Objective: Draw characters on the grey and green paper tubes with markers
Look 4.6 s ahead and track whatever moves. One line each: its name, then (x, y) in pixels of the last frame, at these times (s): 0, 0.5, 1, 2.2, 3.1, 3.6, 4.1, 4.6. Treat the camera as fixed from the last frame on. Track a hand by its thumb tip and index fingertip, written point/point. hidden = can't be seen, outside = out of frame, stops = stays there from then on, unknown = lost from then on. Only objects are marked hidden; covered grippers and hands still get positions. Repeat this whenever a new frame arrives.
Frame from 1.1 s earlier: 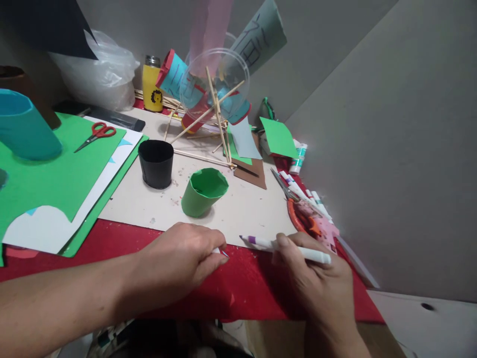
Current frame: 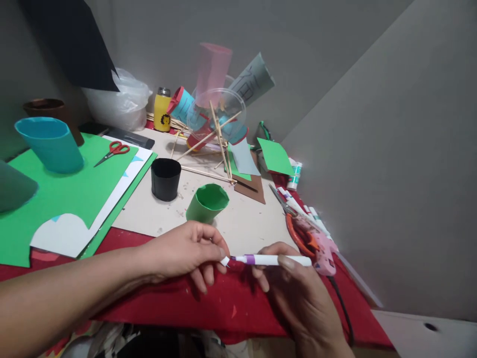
white marker with magenta-purple band: (272, 260) (274, 263) (286, 269) (259, 291) (248, 284) (237, 293) (331, 234) (303, 190)
white cap of magenta-purple marker: (224, 260) (221, 258) (228, 251) (223, 274) hidden hidden (339, 217) (291, 178)
left hand: (234, 258)/(227, 260) (239, 278)/(232, 263) (232, 241)/(228, 243) (229, 249)/(228, 269) (236, 251)/(226, 262) (228, 251)/(223, 262) (214, 229)/(207, 235) (215, 210)/(186, 157)
right hand: (279, 256)/(264, 260) (282, 264)/(263, 258) (287, 267)/(273, 263) (248, 291)/(243, 278) (249, 291)/(240, 280) (239, 297)/(224, 302) (343, 250)/(310, 225) (298, 190)/(293, 188)

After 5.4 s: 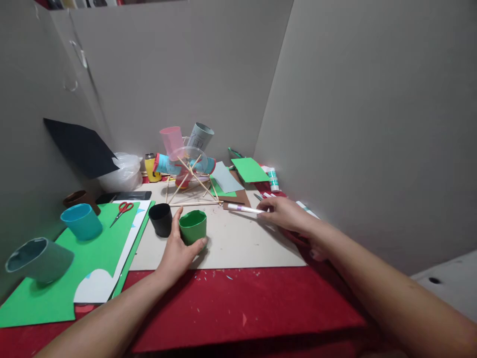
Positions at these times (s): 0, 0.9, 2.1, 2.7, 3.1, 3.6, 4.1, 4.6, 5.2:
white marker with magenta-purple band: (247, 210) (265, 201) stops
white marker with violet band: hidden hidden hidden (238, 253) (225, 276) (233, 300) (260, 295) (269, 259) (258, 262)
white cap of magenta-purple marker: (229, 206) (260, 206) stops
white cap of violet marker: hidden hidden hidden (219, 225) (201, 249) (198, 250) (194, 241) (215, 256) (213, 265)
left hand: (204, 237)/(182, 207) (205, 237)/(187, 210) (206, 241)/(188, 209) (186, 238)/(181, 211) (204, 244)/(209, 247) (188, 226)/(192, 240) (201, 240)/(204, 242) (211, 252)/(224, 258) (217, 255)/(225, 279)
right hand: (260, 212)/(259, 212) (282, 202)/(285, 198) (280, 187)/(285, 184) (236, 256)/(234, 259) (222, 277)/(219, 284) (218, 299)/(224, 324) (255, 285)/(248, 294) (254, 256)/(248, 253) (244, 260)/(240, 259)

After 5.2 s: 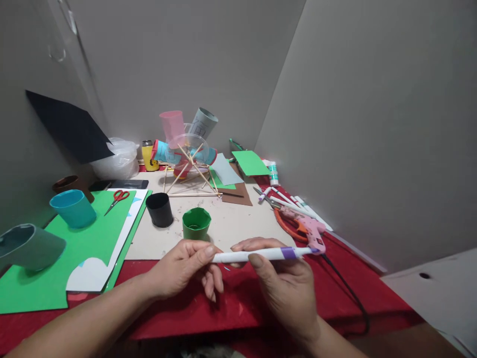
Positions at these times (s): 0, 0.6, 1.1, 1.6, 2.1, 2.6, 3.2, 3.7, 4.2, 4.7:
white marker with violet band: (261, 256) (275, 243) (280, 246) (263, 187) (258, 191) (253, 226) (229, 227) (231, 231) stops
left hand: (218, 247)/(225, 272) (213, 260)/(215, 261) (216, 263)/(215, 268) (197, 231)/(174, 194) (207, 234)/(194, 212) (211, 232)/(204, 223) (211, 245)/(203, 220) stops
right hand: (247, 253)/(243, 253) (273, 227)/(275, 208) (273, 245)/(271, 230) (261, 177)/(247, 184) (252, 182)/(249, 189) (235, 223)/(225, 216) (220, 229)/(210, 221) (218, 226)/(211, 223) (215, 227)/(207, 227) (219, 226)/(211, 224)

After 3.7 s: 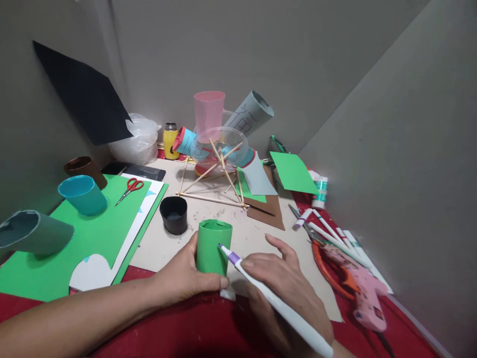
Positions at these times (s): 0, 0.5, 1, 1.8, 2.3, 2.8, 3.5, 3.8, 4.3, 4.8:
white marker with violet band: (272, 298) (267, 297) (273, 299) (259, 293) (268, 290) (273, 286) (264, 301) (249, 305) (271, 299) (267, 291)
left hand: (232, 285)/(221, 242) (233, 283)/(221, 243) (228, 282)/(219, 241) (230, 283)/(221, 241) (229, 281)/(219, 240) (228, 281)/(219, 240) (227, 282)/(220, 241) (230, 282)/(221, 239) (226, 278)/(218, 238) (225, 277)/(219, 239)
right hand: (249, 276)/(241, 273) (244, 273)/(234, 272) (251, 276)/(242, 274) (241, 272)/(230, 278) (251, 271)/(239, 270) (254, 268)/(247, 268) (244, 276)/(234, 283) (230, 280)/(224, 285) (250, 273)/(241, 278) (248, 271)/(238, 274)

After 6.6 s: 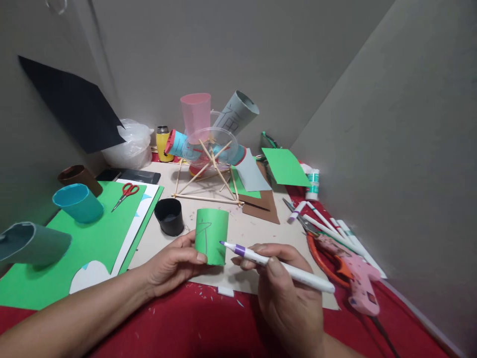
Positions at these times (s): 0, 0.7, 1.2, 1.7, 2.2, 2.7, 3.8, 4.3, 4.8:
white marker with violet band: (276, 266) (256, 277) (287, 267) (274, 268) (270, 267) (273, 267) (290, 271) (272, 277) (269, 274)
green paper tube: (212, 236) (212, 232) (218, 233) (220, 236) (221, 237) (221, 236) (217, 231) (219, 234) (221, 236)
left hand: (209, 262)/(221, 236) (220, 265)/(220, 241) (213, 262)/(213, 230) (213, 263)/(215, 235) (214, 265)/(217, 236) (212, 262)/(215, 234) (204, 253)/(212, 228) (207, 259)/(216, 232) (210, 260)/(217, 232)
right hand: (268, 257)/(257, 257) (250, 278)/(238, 267) (266, 258)/(266, 246) (256, 259)/(251, 253) (252, 259)/(247, 251) (254, 258)/(250, 250) (266, 254)/(261, 253) (257, 263)/(248, 256) (253, 261)/(246, 255)

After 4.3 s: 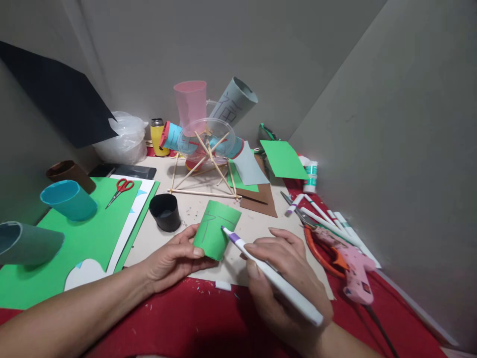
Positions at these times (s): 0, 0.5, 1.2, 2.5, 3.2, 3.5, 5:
right hand: (254, 258)/(245, 252) (250, 257)/(243, 251) (255, 254)/(251, 250) (246, 260)/(241, 262) (252, 262)/(245, 266) (249, 258)/(243, 259) (251, 257)/(248, 262)

